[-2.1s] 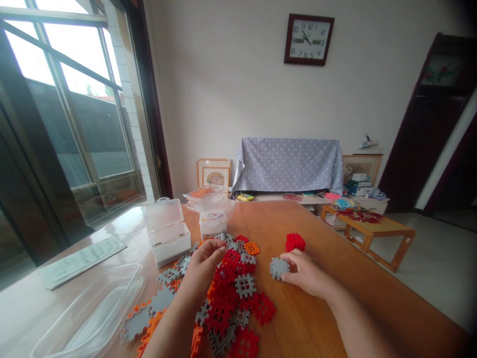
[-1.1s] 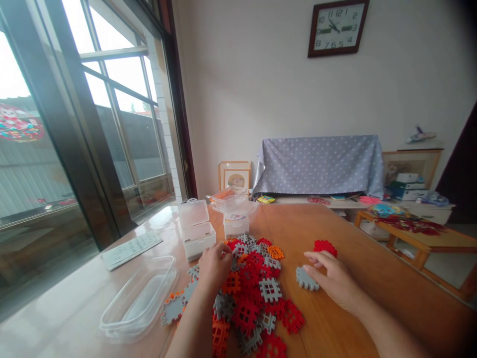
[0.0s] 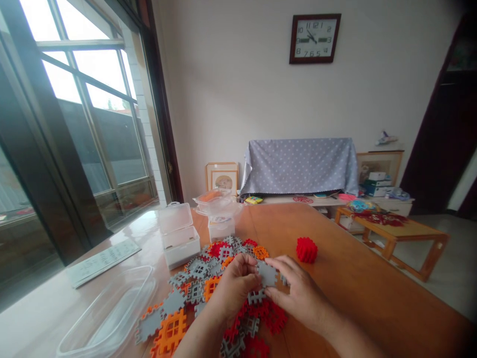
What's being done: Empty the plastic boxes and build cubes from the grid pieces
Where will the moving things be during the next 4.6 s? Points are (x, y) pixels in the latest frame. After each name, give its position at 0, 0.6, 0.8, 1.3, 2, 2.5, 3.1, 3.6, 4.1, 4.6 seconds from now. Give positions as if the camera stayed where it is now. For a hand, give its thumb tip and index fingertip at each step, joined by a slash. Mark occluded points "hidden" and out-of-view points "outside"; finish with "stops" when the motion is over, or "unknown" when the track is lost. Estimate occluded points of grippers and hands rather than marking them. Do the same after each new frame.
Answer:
solid gray toothed piece: (267, 273) (290, 272) (289, 272) (287, 275) (287, 275) (287, 275) hidden hidden hidden hidden
solid gray toothed piece: hidden hidden hidden hidden hidden (261, 264) (286, 263) (289, 271) (289, 276) (289, 276)
left hand: (264, 277)/(256, 265) (235, 252)/(232, 253) (232, 251)/(230, 252) (201, 253)/(202, 250) (206, 264)/(210, 261) (250, 273)/(256, 269) (261, 278)/(261, 262) (248, 266)/(247, 254) (214, 253)/(216, 250) (209, 274)/(214, 265)
right hand: (272, 288)/(265, 260) (293, 280)/(288, 262) (293, 281)/(287, 261) (290, 269)/(286, 253) (288, 265)/(286, 253) (274, 280)/(272, 254) (291, 275)/(285, 253) (298, 281)/(290, 261) (293, 271)/(289, 254) (282, 271)/(278, 263)

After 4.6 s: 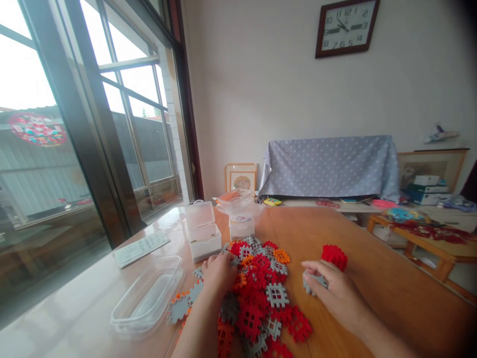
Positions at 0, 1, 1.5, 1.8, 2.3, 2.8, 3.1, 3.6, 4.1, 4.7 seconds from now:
solid gray toothed piece: hidden (250, 250) (287, 270) (303, 265) (314, 276) (315, 278) stops
pile of red, gray and orange grid pieces: (248, 297) (248, 297) (248, 297) (248, 297) (248, 297) (248, 297) (248, 297) (245, 306) (244, 306) (239, 298)
left hand: (231, 270)/(236, 262) (247, 245)/(250, 251) (282, 266)/(280, 272) (278, 264)/(277, 263) (264, 255)/(263, 258) (238, 242)/(237, 243) (224, 243)/(222, 242) (265, 294)/(255, 259) (254, 275)/(254, 266) (249, 252)/(246, 252)
right hand: (308, 276)/(302, 268) (306, 275)/(301, 266) (298, 288)/(293, 259) (311, 279)/(307, 259) (322, 286)/(318, 267) (319, 286)/(317, 265) (318, 278)/(314, 262) (279, 339)/(268, 287) (268, 320)/(261, 285) (253, 270)/(252, 260)

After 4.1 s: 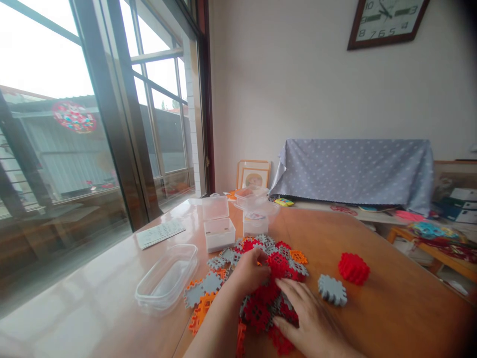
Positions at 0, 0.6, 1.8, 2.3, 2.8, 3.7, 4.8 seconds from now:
solid gray toothed piece: hidden hidden hidden hidden (274, 256) (337, 269) (332, 282)
pile of red, gray and orange grid pieces: (258, 300) (255, 292) (251, 287) (253, 287) (263, 289) stops
left hand: (269, 272)/(269, 263) (267, 249)/(263, 248) unknown
right hand: (282, 317)/(276, 282) (269, 267)/(268, 257) (224, 266)/(227, 260) (237, 249)/(237, 259) (282, 250)/(275, 250) (341, 281)/(333, 261) (341, 296)/(331, 269)

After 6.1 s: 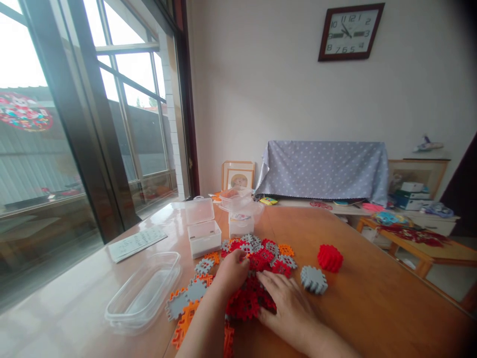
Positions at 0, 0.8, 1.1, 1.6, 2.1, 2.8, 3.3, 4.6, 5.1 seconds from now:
pile of red, gray and orange grid pieces: (244, 293) (247, 299) (253, 302) (248, 293) (250, 295) (250, 293) (251, 302) (246, 286) (244, 282)
left hand: (249, 261)/(249, 260) (272, 317)/(264, 262) (259, 288)/(264, 268) (242, 255)/(244, 247) (238, 236)/(241, 240) (227, 236)/(231, 240) (270, 270)/(266, 256) (229, 242)/(227, 238) (218, 244)/(221, 242)
right hand: (262, 310)/(257, 275) (276, 271)/(270, 261) (279, 272)/(270, 265) (282, 272)/(273, 267) (285, 270)/(276, 267) (298, 264)/(287, 272) (342, 245)/(326, 243) (286, 239)/(281, 238) (250, 233)/(256, 239)

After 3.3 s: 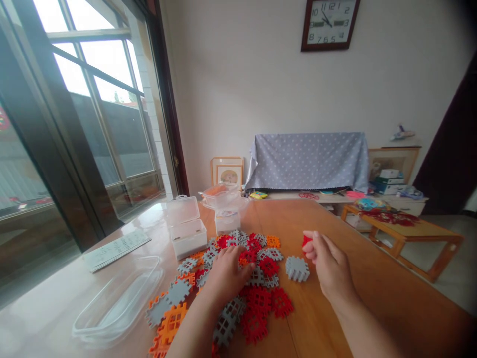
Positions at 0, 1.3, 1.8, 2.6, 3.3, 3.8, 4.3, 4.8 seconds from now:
pile of red, gray and orange grid pieces: (233, 299) (230, 283) (231, 279) (228, 281) (226, 286) (228, 286) (224, 289) (209, 287)
left hand: (252, 265)/(249, 252) (212, 241)/(211, 236) (201, 243)/(206, 241) (200, 241)/(208, 241) (187, 235)/(193, 231) (184, 238)/(194, 235) (191, 234)/(199, 233) (292, 319)/(283, 269)
right hand: (319, 235)/(306, 234) (266, 234)/(263, 232) (235, 229)/(242, 235) (229, 236)/(230, 235) (251, 226)/(258, 232) (240, 244)/(248, 249) (237, 227)/(237, 233) (311, 227)/(306, 229)

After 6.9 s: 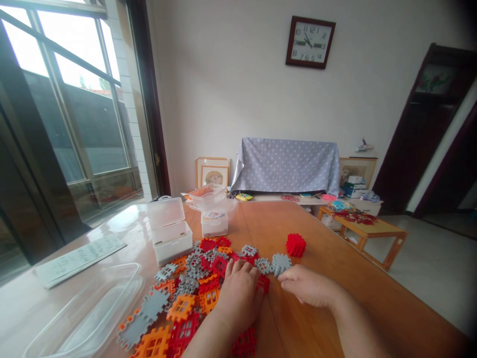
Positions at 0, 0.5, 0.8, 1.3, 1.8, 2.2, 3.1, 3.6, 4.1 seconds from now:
pile of red, gray and orange grid pieces: (204, 290) (204, 290) (204, 290) (202, 293) (196, 299) (201, 303) (198, 300) (199, 299) (209, 305)
left hand: (260, 288)/(260, 285) (263, 299)/(265, 283) (260, 299)/(259, 293) (251, 283)/(251, 283) (267, 304)/(264, 299) (230, 253)/(231, 267) (243, 289)/(246, 276) (244, 263)/(241, 273) (210, 244)/(209, 241)
right hand: (284, 288)/(293, 292) (275, 288)/(273, 293) (270, 287)/(260, 281) (269, 288)/(261, 290) (265, 278)/(260, 280) (267, 267)/(262, 267) (257, 285)/(251, 277) (257, 270)/(254, 273) (245, 283)/(240, 271)

